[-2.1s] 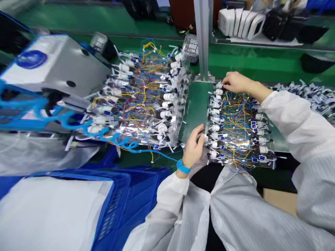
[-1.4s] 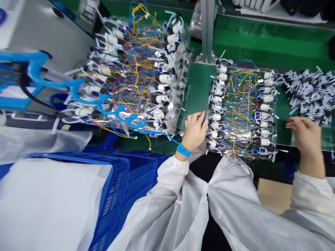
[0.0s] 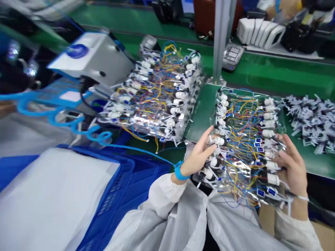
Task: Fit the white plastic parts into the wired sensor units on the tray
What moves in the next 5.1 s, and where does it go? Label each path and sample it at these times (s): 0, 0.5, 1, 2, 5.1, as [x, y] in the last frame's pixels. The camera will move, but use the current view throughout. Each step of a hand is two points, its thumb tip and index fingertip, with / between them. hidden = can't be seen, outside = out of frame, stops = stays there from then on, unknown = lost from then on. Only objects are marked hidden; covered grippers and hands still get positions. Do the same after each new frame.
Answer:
clear tray of wired units with white tubes fitted: [245, 145] [200, 155] [150, 87] [147, 88] [147, 88]
left hand: [216, 144]/[213, 125] [139, 157]/[147, 119] [97, 71]/[101, 65] [132, 185]/[141, 204] outside
right hand: [277, 150]/[284, 136] [268, 141]/[281, 114] [178, 81]/[193, 66] [191, 97]/[197, 89] unknown

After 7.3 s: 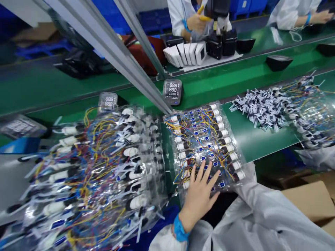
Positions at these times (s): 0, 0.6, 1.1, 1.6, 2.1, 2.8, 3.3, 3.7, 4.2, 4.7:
clear tray of wired sensor units: [203, 148] [203, 155] stops
white tube piece with black connector: hidden hidden [257, 123] [247, 137] [261, 154] [261, 182] [255, 181] [253, 180] [251, 180] [250, 180]
left hand: [219, 193]/[220, 172] [216, 191]/[217, 174] [244, 182]/[243, 173] [243, 184]/[243, 177] [242, 184]/[242, 174] stops

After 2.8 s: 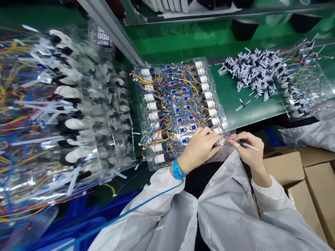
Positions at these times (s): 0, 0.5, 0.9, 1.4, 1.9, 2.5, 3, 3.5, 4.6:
white tube piece with black connector: [242, 143] [237, 143] [235, 141] [230, 140] [227, 141] [230, 146] [233, 138] stops
white tube piece with black connector: [243, 105] [243, 105] [243, 105] [243, 105] [243, 105] [243, 105] [246, 106] [248, 106] [234, 132]
left hand: [223, 147]/[223, 139] [223, 147]/[222, 138] [223, 147]/[223, 138] [224, 147]/[224, 139] [224, 147]/[224, 139] [226, 149]/[225, 137] [219, 136]/[220, 132] stops
right hand: [228, 142]/[232, 141] [224, 141]/[229, 143] [224, 141]/[230, 144] [223, 142]/[226, 144] [225, 142]/[227, 144] [230, 145]/[228, 138] [246, 110]/[242, 106] [239, 110]/[243, 106] [222, 132]/[229, 134]

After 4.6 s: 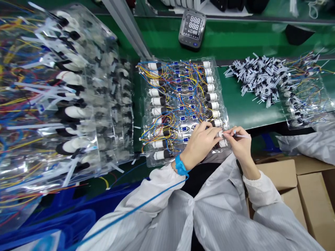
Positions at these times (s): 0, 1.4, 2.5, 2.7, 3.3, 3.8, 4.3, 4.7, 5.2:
white tube piece with black connector: hidden hidden [241, 108] [242, 102] [237, 123] [236, 125] stops
left hand: [223, 138]/[222, 131] [225, 142]/[224, 132] [221, 129]/[222, 123] [221, 128]/[222, 121] [222, 128]/[222, 122] [222, 129]/[221, 123] [223, 129]/[222, 122] [223, 129]/[222, 122] [222, 118]/[220, 116]
right hand: [224, 134]/[231, 136] [230, 141]/[231, 129] [245, 104]/[239, 105] [241, 106]/[241, 105] [225, 123]/[230, 121] [224, 123]/[230, 125] [225, 126]/[228, 126] [221, 125]/[225, 125] [259, 102]/[254, 100]

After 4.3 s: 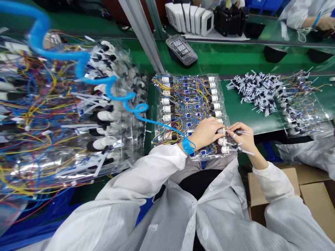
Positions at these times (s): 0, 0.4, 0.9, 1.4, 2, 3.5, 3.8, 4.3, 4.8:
white tube piece with black connector: hidden hidden [256, 107] [237, 119] [237, 113] [232, 122] stops
left hand: [225, 135]/[224, 129] [225, 135]/[224, 129] [224, 124]/[222, 123] [220, 124]/[221, 117] [222, 125]/[222, 119] [222, 126]/[221, 122] [223, 125]/[221, 122] [222, 119]/[221, 117] [221, 115]/[220, 114]
right hand: [227, 132]/[230, 132] [224, 131]/[227, 131] [257, 111]/[253, 110] [241, 117]/[241, 117] [231, 115]/[233, 115] [224, 119]/[229, 122] [222, 121]/[228, 124] [245, 119]/[245, 113] [240, 103]/[241, 107]

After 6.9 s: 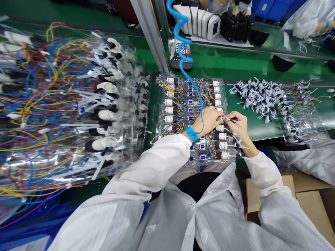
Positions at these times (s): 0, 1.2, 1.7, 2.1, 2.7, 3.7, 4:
white tube piece with black connector: hidden hidden [241, 117] [238, 118] [249, 96] [240, 97] [239, 101]
left hand: [223, 121]/[223, 118] [223, 113]/[223, 114] [221, 113]/[222, 112] [219, 113]/[222, 111] [220, 113]/[223, 109] [220, 111]/[223, 108] [221, 115]/[222, 113]
right hand: [223, 118]/[226, 120] [244, 113]/[243, 113] [241, 119]/[242, 121] [237, 118]/[235, 120] [249, 88]/[249, 86] [231, 101]/[237, 97] [231, 98]/[235, 101]

